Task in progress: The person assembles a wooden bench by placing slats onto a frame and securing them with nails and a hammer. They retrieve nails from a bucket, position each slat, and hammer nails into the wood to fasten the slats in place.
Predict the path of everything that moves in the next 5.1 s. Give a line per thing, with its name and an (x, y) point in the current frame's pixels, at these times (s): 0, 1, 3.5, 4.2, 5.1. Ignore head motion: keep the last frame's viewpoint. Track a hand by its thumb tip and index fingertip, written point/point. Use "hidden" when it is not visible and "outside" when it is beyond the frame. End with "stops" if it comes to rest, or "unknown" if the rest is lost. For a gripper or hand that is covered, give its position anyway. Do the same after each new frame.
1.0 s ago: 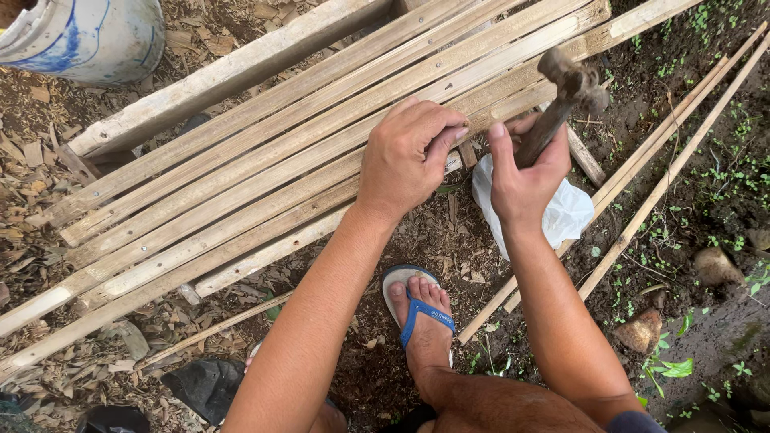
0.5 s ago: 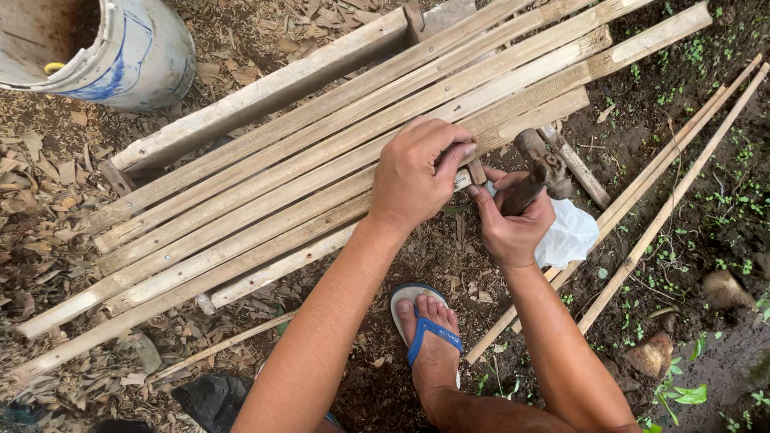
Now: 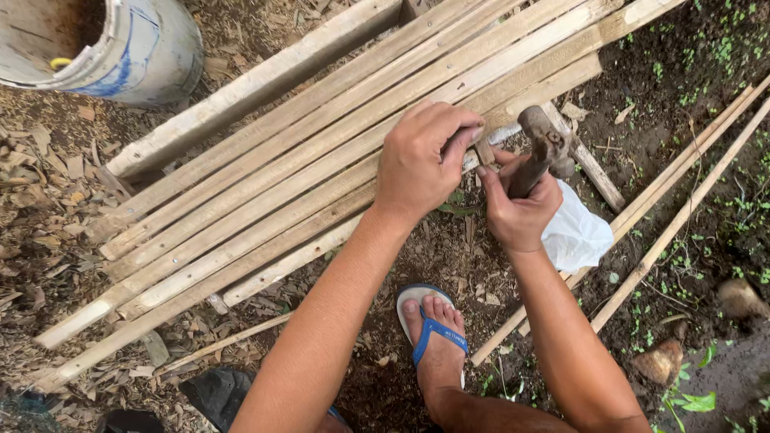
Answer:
claw hammer with dark handle: (539, 152) (555, 188) (541, 182) (561, 181) (539, 169)
left hand: (476, 128)/(475, 122) (456, 145)/(436, 175) (466, 155)/(468, 144) (459, 153)/(458, 128) (407, 133)/(335, 76)
right hand: (484, 165)/(500, 182) (519, 179)/(545, 170) (551, 216)/(559, 175) (560, 221)/(574, 181) (543, 206)/(547, 178)

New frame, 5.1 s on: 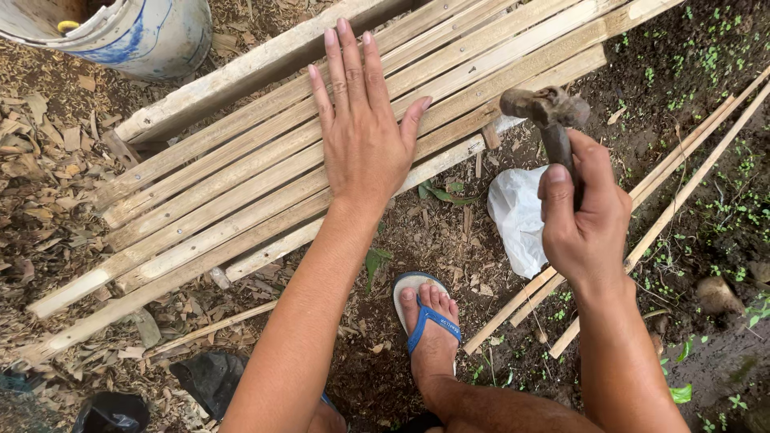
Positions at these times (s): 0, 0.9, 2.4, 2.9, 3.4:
claw hammer with dark handle: (553, 132) (609, 111) (576, 119) (616, 139) (551, 109)
left hand: (428, 97)/(362, 36) (423, 84)/(362, 24) (413, 92)/(358, 40) stops
right hand: (556, 168)/(560, 142) (579, 151)/(591, 114) (549, 160)/(564, 124) (539, 163)/(550, 120) (559, 182)/(571, 141)

